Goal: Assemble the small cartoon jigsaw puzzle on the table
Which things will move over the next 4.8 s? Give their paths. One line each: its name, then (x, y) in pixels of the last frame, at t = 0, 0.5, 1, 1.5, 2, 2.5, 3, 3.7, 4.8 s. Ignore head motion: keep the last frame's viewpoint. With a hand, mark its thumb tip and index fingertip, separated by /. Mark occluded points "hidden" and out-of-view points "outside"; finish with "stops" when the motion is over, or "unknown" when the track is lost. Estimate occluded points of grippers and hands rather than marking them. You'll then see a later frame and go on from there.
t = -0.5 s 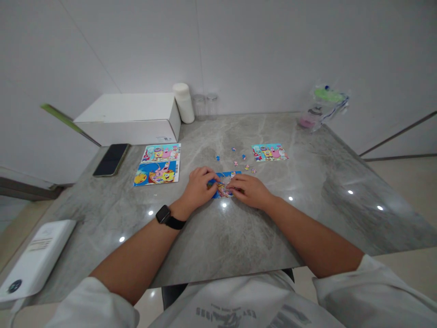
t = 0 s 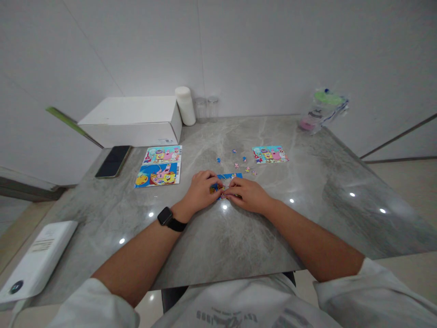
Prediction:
small pink patterned jigsaw piece: (254, 172) (254, 171) (255, 170) (255, 173) (246, 176) (229, 170) (225, 177) (226, 183) (227, 182)
left hand: (222, 190)/(222, 187) (218, 185)/(220, 183) (218, 180)/(218, 182) (217, 179)/(218, 181) (217, 181)/(220, 181) (217, 182)/(221, 181) (223, 186)/(222, 182) (226, 198)/(219, 191) (227, 198)/(224, 191)
right hand: (228, 197)/(223, 197) (240, 182)/(233, 180) (255, 174)/(253, 171) (257, 178)/(255, 176) (246, 177)/(245, 177) (230, 173)/(227, 171) (227, 179)/(223, 177) (230, 186)/(225, 186) (231, 183)/(224, 180)

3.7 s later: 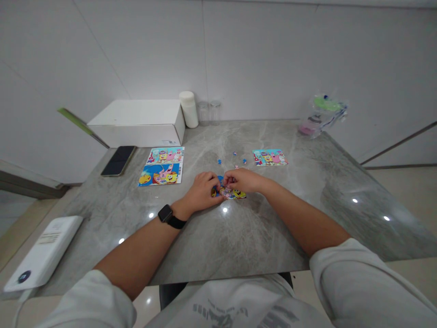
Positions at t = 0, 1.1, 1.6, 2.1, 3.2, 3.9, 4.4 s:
small pink and yellow jigsaw piece: (247, 171) (247, 171) (247, 171) (247, 171) (246, 171) (230, 185) (230, 185)
left hand: (226, 198)/(219, 191) (226, 198)/(223, 192) (226, 198)/(225, 193) (221, 186)/(222, 187) (216, 178)/(216, 180) (227, 196)/(223, 189) (227, 199)/(225, 194)
right hand: (230, 187)/(225, 187) (230, 184)/(225, 181) (234, 184)/(231, 181) (255, 160)/(255, 161) (248, 174)/(247, 172) (234, 191)/(232, 191) (234, 190)/(231, 189)

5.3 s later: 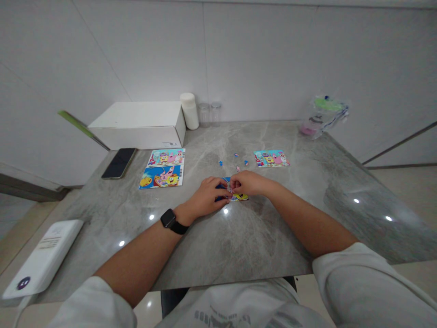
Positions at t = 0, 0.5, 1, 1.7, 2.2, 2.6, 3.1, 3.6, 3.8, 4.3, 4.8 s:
left hand: (229, 201)/(232, 198) (229, 201)/(233, 199) (229, 201)/(233, 198) (222, 189)/(223, 183) (214, 198)/(214, 182) (214, 199)/(214, 184) (215, 193)/(215, 182) (206, 163)/(207, 156) (212, 158)/(214, 152) (214, 165)/(218, 163) (214, 164)/(217, 161)
right hand: (235, 191)/(233, 191) (234, 189)/(232, 189) (234, 188)/(233, 187) (241, 168)/(239, 169) (246, 193)/(241, 185) (243, 197)/(240, 189) (244, 189)/(240, 183) (257, 150)/(253, 147) (246, 145)/(244, 144) (234, 158)/(232, 158) (223, 167)/(223, 164)

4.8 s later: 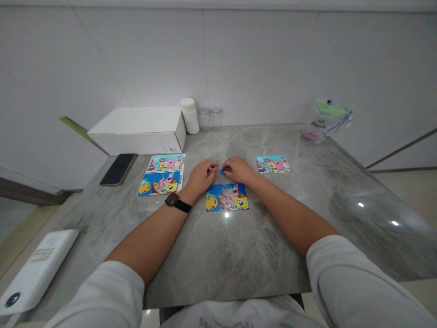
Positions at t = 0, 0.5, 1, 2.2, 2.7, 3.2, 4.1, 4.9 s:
small blue jigsaw piece: (222, 171) (225, 173) (228, 175) (229, 183) (228, 184) (228, 185) hidden (234, 180)
left hand: (214, 170)/(218, 167) (215, 171)/(218, 168) (218, 174)/(221, 169) (232, 199)/(233, 182) (232, 200)/(232, 181) (232, 201)/(230, 179) (223, 189)/(231, 193) (232, 198)/(229, 186)
right hand: (224, 173)/(223, 170) (226, 177)/(224, 173) (230, 178)/(230, 174) (236, 189)/(232, 190) (234, 189)/(232, 190) (234, 190)/(231, 188) (239, 174)/(243, 173) (240, 182)/(233, 183)

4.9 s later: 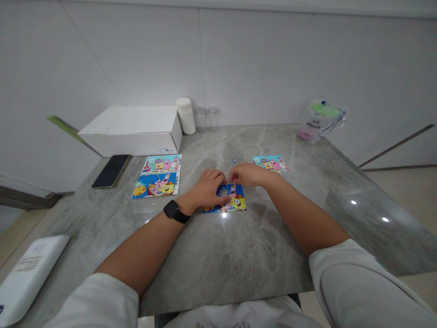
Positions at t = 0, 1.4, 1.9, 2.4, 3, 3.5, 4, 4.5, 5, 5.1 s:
small blue jigsaw piece: (231, 181) (228, 183) (228, 184) (228, 185) (228, 186) (228, 187) (229, 187) (229, 187) (247, 168) (250, 168)
right hand: (237, 182)/(231, 183) (232, 187)/(229, 190) (231, 187)/(230, 190) (230, 186)/(230, 189) (234, 189)/(229, 189) (234, 189)/(229, 189) (235, 191)/(229, 190) (233, 190)/(230, 190) (251, 168)/(248, 167) (254, 168)/(252, 167)

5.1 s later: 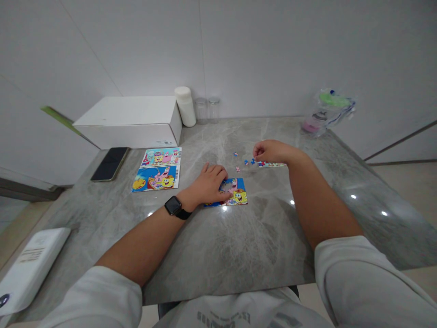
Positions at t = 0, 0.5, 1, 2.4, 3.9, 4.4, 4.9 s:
small blue and white jigsaw piece: (246, 162) (246, 162) (246, 162) (230, 179) hidden hidden hidden
left hand: (232, 195)/(228, 181) (233, 189)/(228, 180) (228, 184)/(227, 180) (232, 196)/(229, 180) (228, 185)/(227, 179) (208, 199)/(208, 185) (206, 203)/(207, 188)
right hand: (257, 161)/(254, 160) (256, 171)/(256, 168) (249, 162)/(248, 158) (233, 184)/(231, 184) (244, 155)/(245, 156) (246, 193)/(240, 190) (244, 197)/(239, 191)

